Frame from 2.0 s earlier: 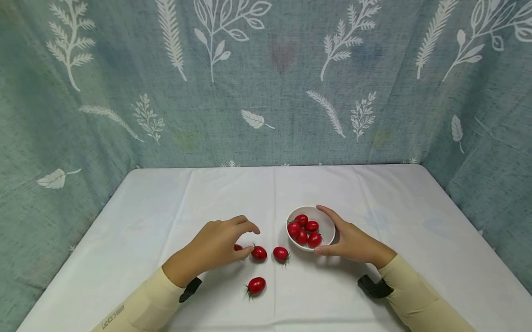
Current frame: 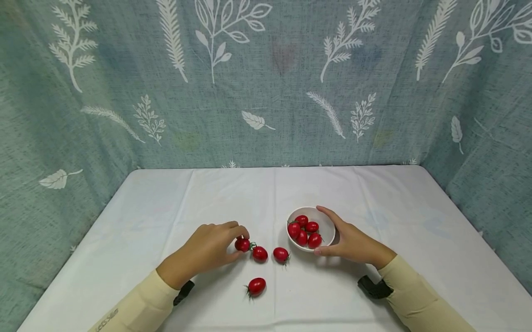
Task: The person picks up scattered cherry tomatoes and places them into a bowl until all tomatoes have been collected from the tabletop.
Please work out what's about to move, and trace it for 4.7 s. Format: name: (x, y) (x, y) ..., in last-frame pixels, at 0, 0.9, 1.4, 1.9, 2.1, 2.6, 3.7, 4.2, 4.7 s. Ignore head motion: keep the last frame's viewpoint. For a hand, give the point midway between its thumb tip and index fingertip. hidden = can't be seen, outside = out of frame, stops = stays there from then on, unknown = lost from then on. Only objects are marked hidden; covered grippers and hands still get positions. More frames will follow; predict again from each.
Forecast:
red cherry tomato: (242, 244) (264, 234) (280, 227) (301, 223) (305, 225) (310, 229) stops
left hand: (234, 247) (255, 236) (272, 230) (292, 225) (296, 227) (301, 230) (284, 227) (270, 242) (260, 247)

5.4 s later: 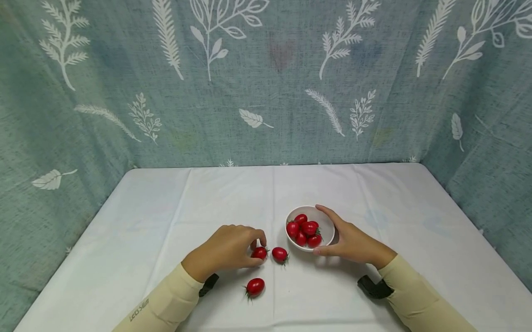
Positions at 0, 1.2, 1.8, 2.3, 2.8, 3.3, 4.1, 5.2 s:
red cherry tomato: (259, 254) (273, 242) (289, 219) (298, 216) (300, 220) (299, 221) stops
left hand: (252, 255) (265, 244) (282, 221) (291, 215) (292, 221) (291, 221) (281, 231) (274, 253)

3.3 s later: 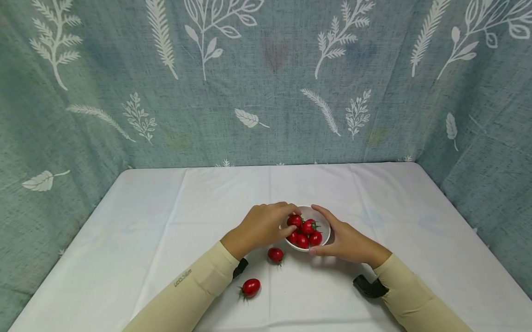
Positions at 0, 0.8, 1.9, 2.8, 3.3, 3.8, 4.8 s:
red cherry tomato: (275, 255) (275, 255) (275, 255) (274, 256) (275, 254) (275, 249) (288, 233)
left hand: (287, 221) (276, 231) (270, 254) (267, 259) (267, 256) (269, 252) (279, 234)

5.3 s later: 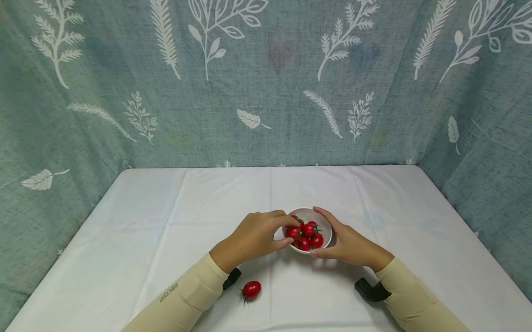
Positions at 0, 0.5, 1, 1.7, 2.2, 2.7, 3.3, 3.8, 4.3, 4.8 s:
red cherry tomato: (252, 290) (252, 290) (252, 290) (252, 290) (253, 290) (253, 291) (254, 289) (260, 275) (267, 257) (276, 245)
left hand: (285, 235) (283, 233) (273, 239) (253, 279) (245, 294) (244, 294) (245, 291) (252, 277) (258, 258) (268, 246)

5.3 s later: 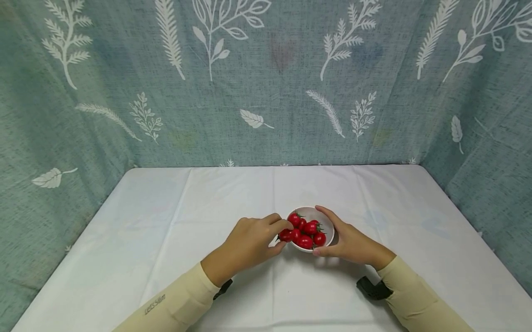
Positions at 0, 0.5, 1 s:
red cherry tomato: (286, 235) (292, 231) (297, 229)

